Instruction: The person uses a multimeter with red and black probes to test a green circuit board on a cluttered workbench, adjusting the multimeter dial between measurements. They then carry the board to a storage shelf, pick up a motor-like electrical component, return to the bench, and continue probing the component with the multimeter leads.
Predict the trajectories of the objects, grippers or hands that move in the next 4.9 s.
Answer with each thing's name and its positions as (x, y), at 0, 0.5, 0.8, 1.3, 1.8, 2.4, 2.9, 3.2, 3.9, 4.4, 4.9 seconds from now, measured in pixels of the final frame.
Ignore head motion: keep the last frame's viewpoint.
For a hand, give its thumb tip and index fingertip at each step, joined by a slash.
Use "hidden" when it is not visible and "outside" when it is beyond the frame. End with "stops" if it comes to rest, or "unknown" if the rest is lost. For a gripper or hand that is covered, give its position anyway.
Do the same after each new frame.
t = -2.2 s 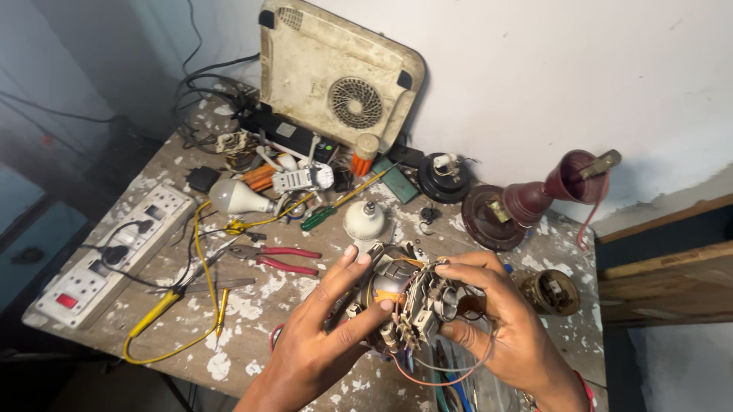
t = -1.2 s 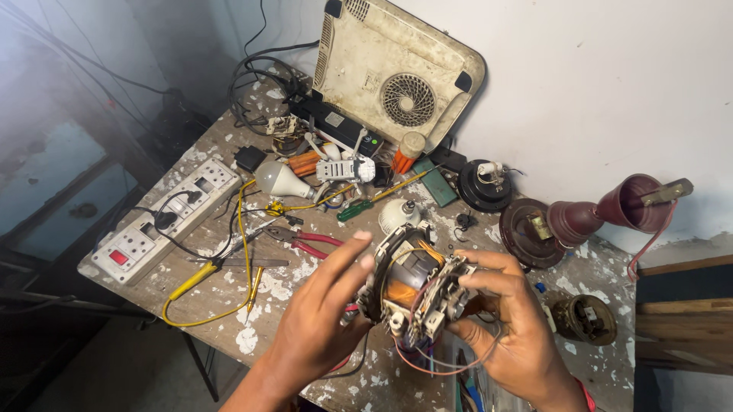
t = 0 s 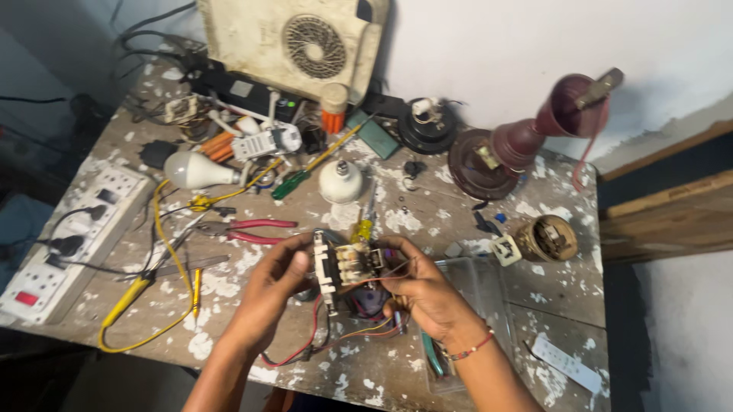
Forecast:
motor-like copper coil component with wires: (349, 270) (382, 284) (396, 285) (400, 285) (395, 285) (398, 270) (389, 265) (367, 272) (327, 234) (316, 239) (310, 234)
grey digital multimeter: (311, 260) (314, 259) (314, 257) (316, 256) (317, 254) (292, 254) (244, 193) (254, 196) (249, 219) (251, 232) (247, 229)
left hand: (301, 257)/(311, 241) (333, 291)/(298, 249) (352, 336)/(324, 257) (323, 295)/(321, 285) (324, 288)/(297, 245) (299, 293)/(275, 245) (248, 237)/(224, 184) (255, 238)/(236, 186) (242, 260)/(241, 207) (251, 275)/(239, 227) (258, 271)/(230, 227)
right hand: (383, 279)/(378, 245) (413, 295)/(412, 264) (425, 298)/(425, 264) (430, 295)/(427, 264) (425, 293)/(424, 262) (424, 280)/(427, 252) (415, 272)/(421, 245) (391, 282)/(396, 251) (350, 252)/(343, 221) (339, 252)/(322, 226) (327, 249)/(317, 220)

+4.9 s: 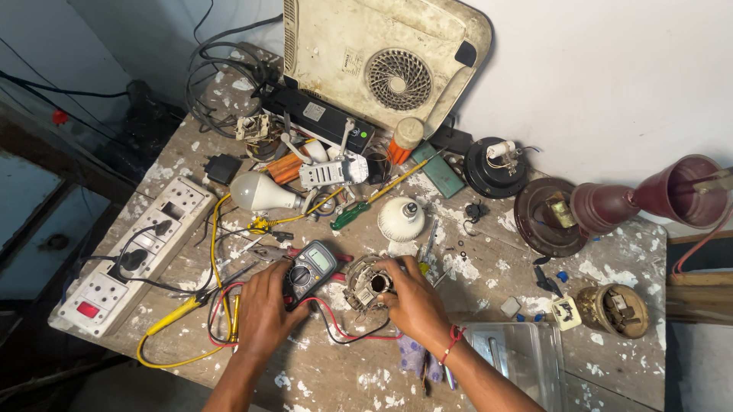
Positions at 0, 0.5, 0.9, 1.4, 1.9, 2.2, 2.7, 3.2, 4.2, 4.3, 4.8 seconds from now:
grey digital multimeter: (307, 271) (307, 273) (306, 272) (305, 274) (293, 278) stops
left hand: (307, 309)/(285, 261) (309, 306)/(283, 264) (310, 306)/(282, 264) (300, 316)/(278, 272) (364, 315)/(343, 274) (381, 292)/(374, 241) (367, 262)/(357, 240) (363, 259)/(349, 243) (363, 270)/(337, 239) (359, 262)/(344, 246) (344, 255)/(348, 227)
right hand: (384, 300)/(378, 269) (389, 306)/(379, 276) (383, 301)/(374, 270) (412, 310)/(412, 276) (422, 290)/(422, 288) (388, 282)/(385, 277) (428, 273)/(429, 274) (405, 227)/(406, 225) (402, 264)/(398, 250) (398, 263)/(395, 247) (387, 262)/(389, 242)

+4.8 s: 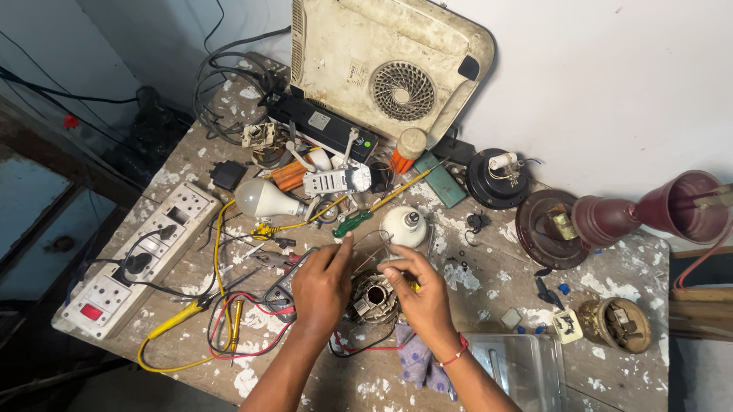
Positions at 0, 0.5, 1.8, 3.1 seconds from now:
purple dotted cloth: (420, 360) (420, 360) (472, 358) (465, 291)
black multimeter probe: hidden hidden (393, 329) (398, 315)
left hand: (345, 263)/(349, 236) (336, 241)/(326, 222) (378, 350)/(383, 340) (359, 324)/(362, 320)
right hand: (387, 271)/(390, 251) (366, 269)/(367, 257) (487, 365)/(488, 357) (404, 337)/(393, 332)

